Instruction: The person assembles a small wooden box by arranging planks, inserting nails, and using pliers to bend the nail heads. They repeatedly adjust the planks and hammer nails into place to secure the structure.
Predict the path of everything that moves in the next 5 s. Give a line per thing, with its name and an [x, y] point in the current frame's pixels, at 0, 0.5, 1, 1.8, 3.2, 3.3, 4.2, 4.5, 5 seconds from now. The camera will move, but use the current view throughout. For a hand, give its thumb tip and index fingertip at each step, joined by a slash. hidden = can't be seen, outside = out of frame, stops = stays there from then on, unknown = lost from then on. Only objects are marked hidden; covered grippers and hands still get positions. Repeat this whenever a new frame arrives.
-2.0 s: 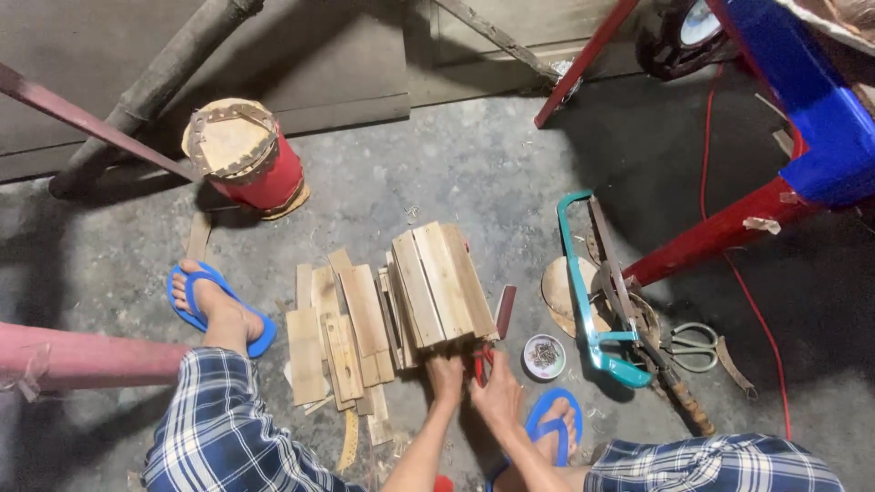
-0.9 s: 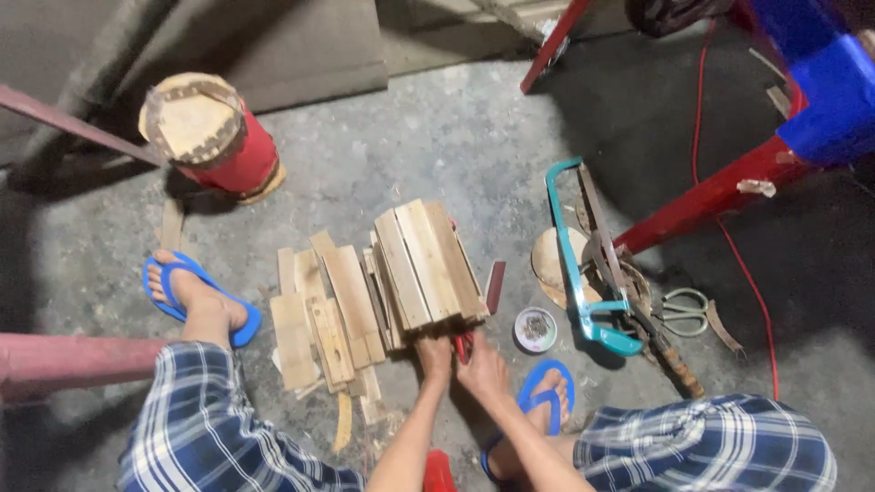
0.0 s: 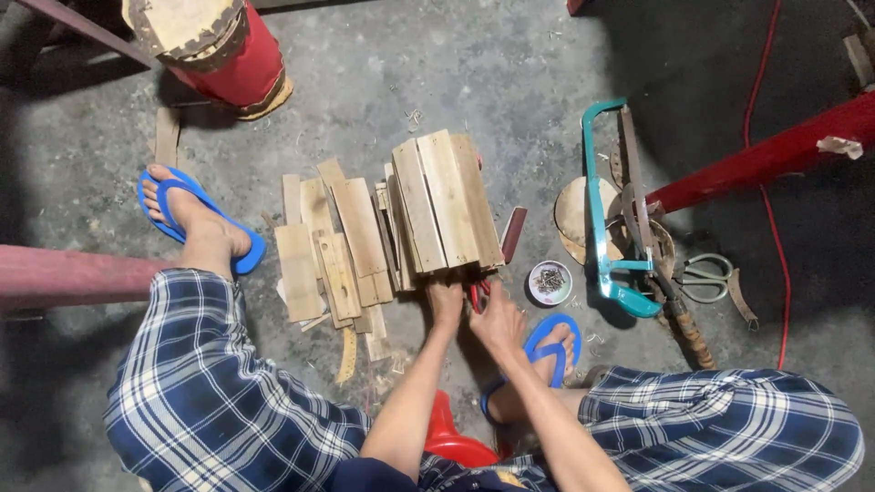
wooden slat drum frame: [443, 205] [446, 201] [442, 200] [446, 200] [443, 192] [443, 192] [444, 192] [449, 185] [452, 181]
red-handled pliers: [479, 291] [481, 285] [479, 290] [486, 282] [494, 271] [495, 271] [496, 268] [497, 267] [482, 274]
left hand: [456, 282]/[458, 273] [455, 282]/[459, 276] [435, 274]/[401, 249] [430, 276]/[406, 239] [453, 267]/[439, 266] [454, 269]/[440, 266] [437, 268]/[405, 241] [426, 265]/[413, 227] [428, 260]/[411, 219]
right hand: [474, 305]/[487, 292] [473, 300]/[491, 290] [471, 302]/[486, 297] [470, 298]/[488, 287] [482, 288]/[495, 262] [482, 286]/[496, 261] [482, 280]/[497, 260] [482, 279]/[497, 259] [474, 289]/[488, 268]

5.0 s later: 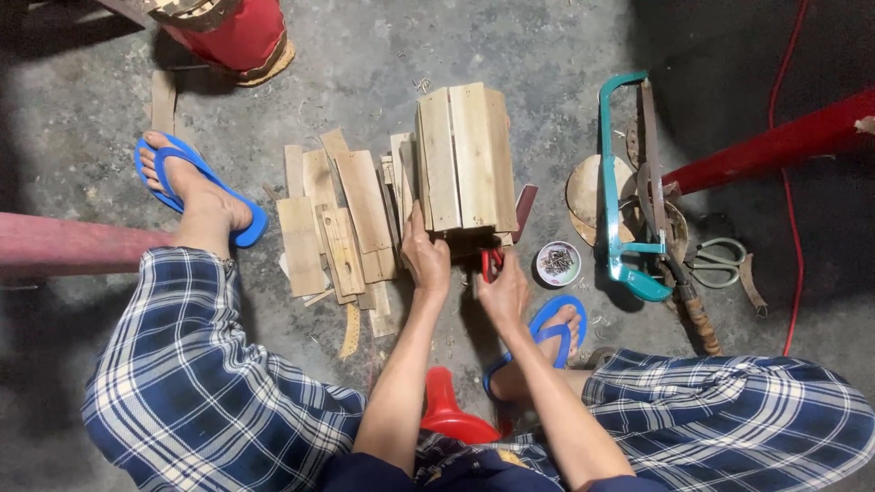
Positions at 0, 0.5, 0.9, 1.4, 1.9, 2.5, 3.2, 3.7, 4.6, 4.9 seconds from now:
wooden slat drum frame: [463, 161] [465, 166] [467, 158] [470, 155] [467, 162] [468, 154] [470, 156] [475, 182] [464, 174] [465, 172]
red-handled pliers: [491, 260] [485, 261] [494, 251] [485, 256] [497, 277] [514, 244] [523, 243] [536, 242] [499, 285] [505, 270]
left hand: [436, 243]/[419, 200] [435, 243]/[418, 199] [436, 244]/[418, 199] [437, 247]/[417, 201] [433, 242]/[417, 200] [443, 224]/[425, 200] [438, 206]/[419, 175] [437, 195]/[429, 184] [432, 248]/[418, 211] [434, 249]/[419, 211]
right hand: [482, 275]/[496, 254] [479, 272]/[497, 256] [478, 267]/[500, 254] [474, 274]/[499, 261] [488, 289]/[504, 280] [491, 240]/[499, 239] [503, 237]/[512, 233] [508, 247]/[514, 235] [484, 298]/[503, 285] [486, 283]/[508, 266]

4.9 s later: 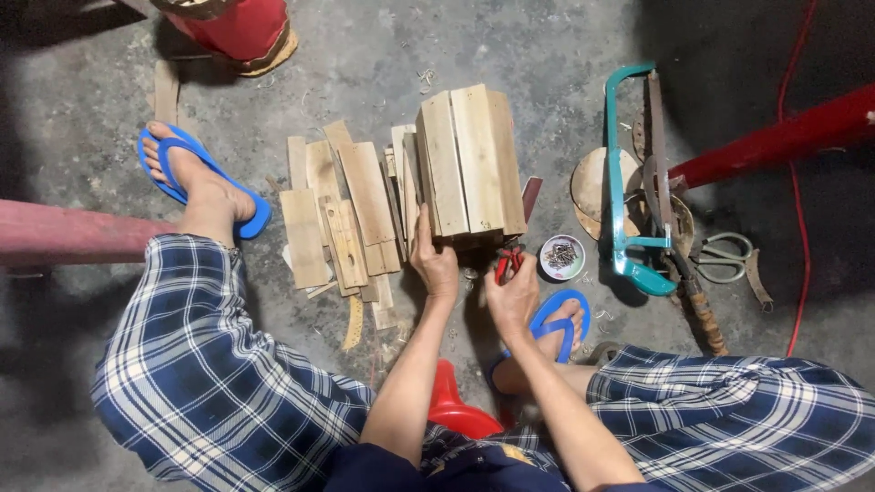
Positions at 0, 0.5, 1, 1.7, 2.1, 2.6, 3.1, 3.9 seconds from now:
red-handled pliers: [507, 262] [490, 252] [484, 259] [490, 263] [536, 273] [522, 239] [523, 240] [509, 299]
left hand: [437, 241]/[422, 203] [436, 242]/[422, 202] [437, 241]/[421, 203] [438, 237]/[423, 200] [440, 232]/[422, 206] [443, 231]/[424, 199] [469, 235]/[456, 239] [444, 225]/[440, 222]
right hand: [489, 276]/[511, 258] [483, 264]/[502, 253] [482, 266]/[501, 256] [486, 265]/[505, 253] [513, 276]/[537, 264] [496, 230]/[504, 230] [499, 231]/[508, 232] [484, 300]/[501, 301]

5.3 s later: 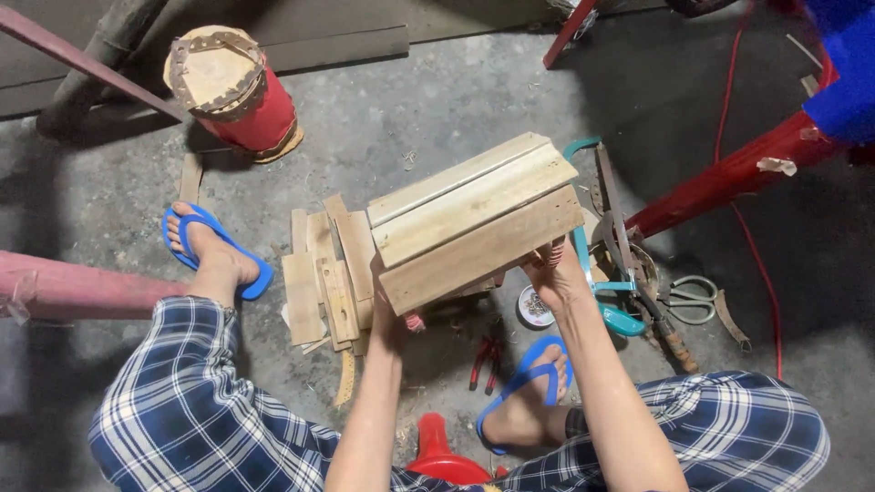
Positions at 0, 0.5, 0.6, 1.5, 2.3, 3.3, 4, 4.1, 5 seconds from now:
wooden slat drum frame: [474, 223] [466, 227] [464, 232] [508, 233] [442, 215] [464, 230] [459, 219] [461, 219] [444, 237]
left hand: [410, 245]/[410, 232] [383, 242]/[388, 227] [379, 241]/[385, 225] [361, 220]/[383, 194] [431, 245]/[420, 234] [445, 287]/[439, 276] [441, 280]/[443, 271] [434, 285]/[441, 283] [446, 292]/[450, 291]
right hand: [540, 229]/[532, 221] [529, 248]/[527, 236] [536, 247]/[533, 236] [544, 267]/[549, 251] [493, 275]/[504, 263] [463, 283]/[485, 268] [476, 274]/[473, 274] [481, 270]/[479, 273] [472, 294]/[468, 284]

